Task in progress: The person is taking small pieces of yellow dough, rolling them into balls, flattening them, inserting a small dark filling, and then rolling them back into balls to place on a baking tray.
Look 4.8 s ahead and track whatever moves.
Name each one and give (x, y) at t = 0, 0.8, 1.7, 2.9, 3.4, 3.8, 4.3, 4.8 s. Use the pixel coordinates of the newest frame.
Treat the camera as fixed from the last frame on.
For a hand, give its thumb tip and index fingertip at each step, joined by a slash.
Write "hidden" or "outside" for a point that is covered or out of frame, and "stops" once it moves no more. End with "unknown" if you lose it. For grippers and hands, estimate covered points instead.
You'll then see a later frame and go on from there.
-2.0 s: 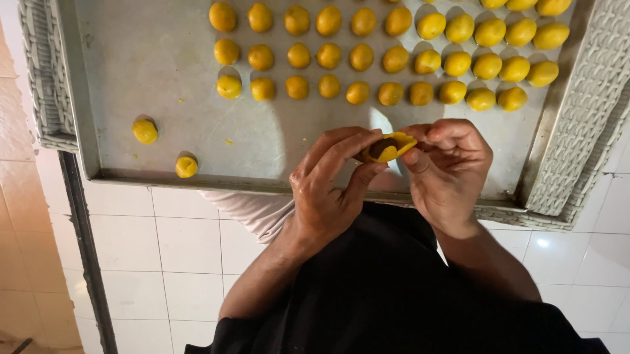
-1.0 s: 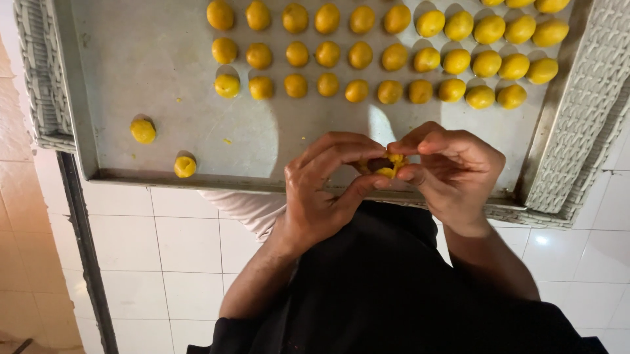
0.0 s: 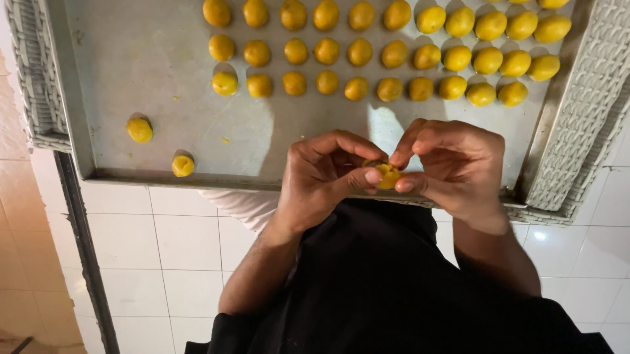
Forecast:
yellow dough ball with dark filling: (386, 176) (384, 175) (387, 157) (403, 169) (399, 152) (404, 152) (401, 153) (399, 158)
left hand: (375, 179)/(373, 159) (378, 178)/(382, 152) (375, 158)/(376, 145) (383, 166)/(394, 123) (375, 154)/(388, 133) (384, 155)/(392, 130) (398, 167)/(401, 130) (401, 173)/(407, 141)
right hand: (399, 189)/(417, 149) (394, 179)/(414, 148) (383, 168)/(409, 167) (410, 194)/(445, 141) (412, 187)/(443, 144) (420, 164)/(459, 149) (419, 163)/(451, 155) (421, 165)/(447, 151)

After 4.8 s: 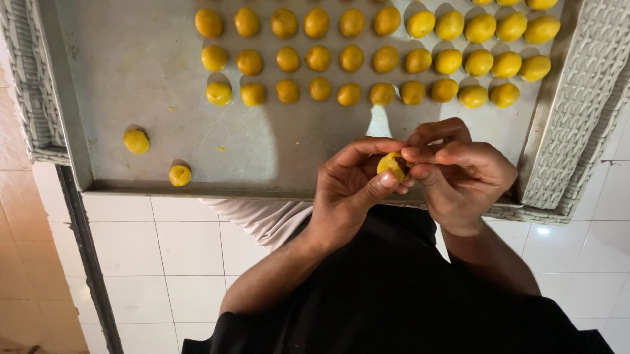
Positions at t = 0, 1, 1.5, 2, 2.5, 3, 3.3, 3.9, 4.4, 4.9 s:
left hand: (394, 181)/(399, 148) (389, 172)/(388, 146) (383, 170)/(377, 156) (380, 168)/(380, 152) (382, 171)/(372, 159) (377, 169)/(370, 161) (384, 174)/(383, 149) (367, 162)/(381, 151) (385, 179)/(384, 150) (384, 173)/(382, 149)
right hand: (414, 173)/(439, 158) (393, 175)/(423, 163) (386, 179)/(420, 162) (390, 170)/(412, 163) (387, 169)/(411, 169) (397, 170)/(426, 156) (396, 177)/(424, 159) (402, 180)/(435, 161) (407, 178)/(442, 170) (405, 170)/(436, 174)

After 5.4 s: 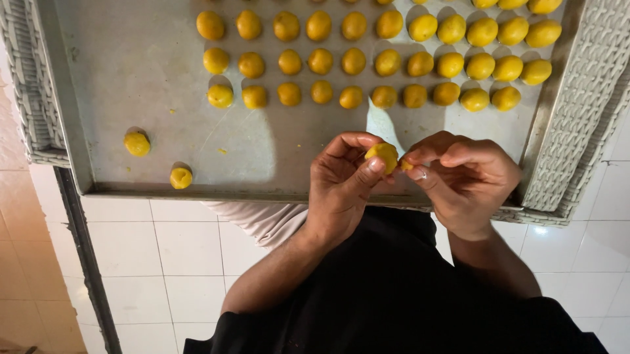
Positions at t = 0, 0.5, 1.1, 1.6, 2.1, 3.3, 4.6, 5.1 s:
yellow dough ball with dark filling: (382, 157) (382, 159) (389, 169) (391, 173) (391, 175) (387, 180) hidden hidden
left hand: (378, 166)/(377, 144) (396, 179)/(375, 144) (403, 177)/(394, 150) (403, 186)/(393, 160) (406, 191)/(391, 157) (375, 173)/(376, 164) (324, 171)/(347, 137) (289, 211)/(316, 140)
right hand: (414, 173)/(447, 162) (423, 167)/(459, 153) (411, 172)/(436, 154) (408, 180)/(434, 158) (408, 183)/(442, 169) (373, 196)/(404, 179) (323, 274)/(290, 171) (322, 271)/(281, 172)

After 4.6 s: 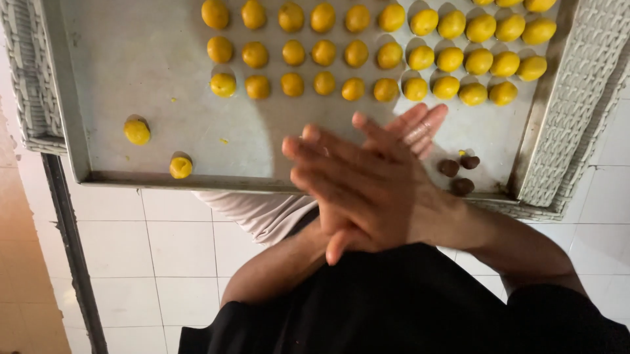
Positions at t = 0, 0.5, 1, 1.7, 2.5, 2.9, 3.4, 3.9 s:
yellow dough ball with dark filling: hidden hidden hidden hidden (329, 170) (358, 162) (365, 160) (371, 161)
left hand: (329, 161)/(355, 124) (294, 199)/(322, 129) (218, 148)/(324, 72) (219, 150)/(319, 88) (264, 128)/(343, 76) (343, 160)/(355, 142) (350, 163)/(362, 140) (344, 158)/(362, 137)
right hand: (332, 258)/(297, 158) (331, 255)/(291, 157) (318, 265)/(288, 180) (312, 254)/(283, 170) (330, 181)/(351, 150) (357, 172)/(383, 135) (363, 173)/(401, 157) (364, 176)/(401, 143)

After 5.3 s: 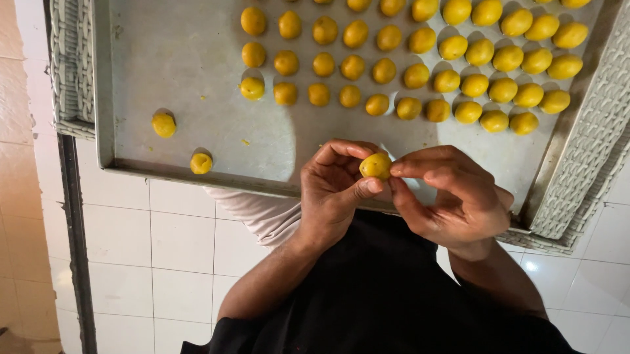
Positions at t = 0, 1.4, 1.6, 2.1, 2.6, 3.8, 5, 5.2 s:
yellow dough ball with dark filling: (376, 166) (375, 164) (373, 163) (371, 159) (365, 155) (381, 162) (394, 170) (397, 170)
left hand: (380, 190)/(366, 158) (377, 181)/(369, 151) (374, 179)/(366, 150) (373, 175)/(365, 142) (370, 171)/(361, 142) (389, 174)/(382, 153) (381, 178)/(382, 154) (383, 177)/(387, 151)
right hand: (395, 177)/(432, 170) (402, 173)/(441, 145) (397, 179)/(435, 146) (397, 182)/(433, 152) (395, 178)/(425, 155) (399, 177)/(425, 151) (377, 184)/(419, 163) (381, 185)/(419, 161)

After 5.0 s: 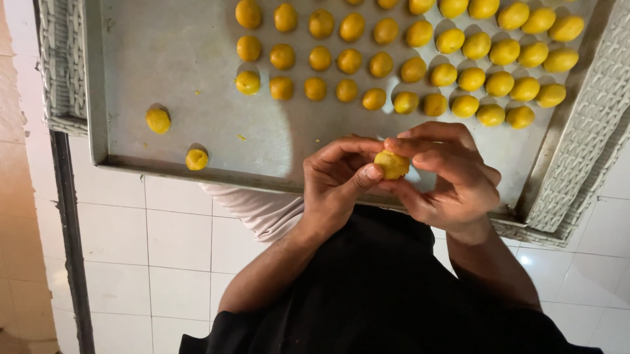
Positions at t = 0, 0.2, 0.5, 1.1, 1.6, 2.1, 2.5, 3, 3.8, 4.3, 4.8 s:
left hand: (379, 173)/(379, 149) (380, 172)/(384, 146) (383, 173)/(389, 148) (384, 171)/(397, 147) (379, 171)/(393, 144) (386, 181)/(395, 146) (384, 180)/(404, 155) (381, 179)/(396, 156) (337, 131)/(403, 120) (263, 132)/(351, 95) (239, 138)/(321, 69)
right hand: (375, 179)/(417, 156) (378, 180)/(417, 154) (381, 177)/(416, 152) (386, 178)/(414, 157) (392, 177)/(431, 172) (386, 187)/(438, 148) (380, 183)/(431, 155) (379, 181)/(429, 157) (349, 241)/(338, 144) (334, 255)/(323, 165) (320, 292)/(293, 209)

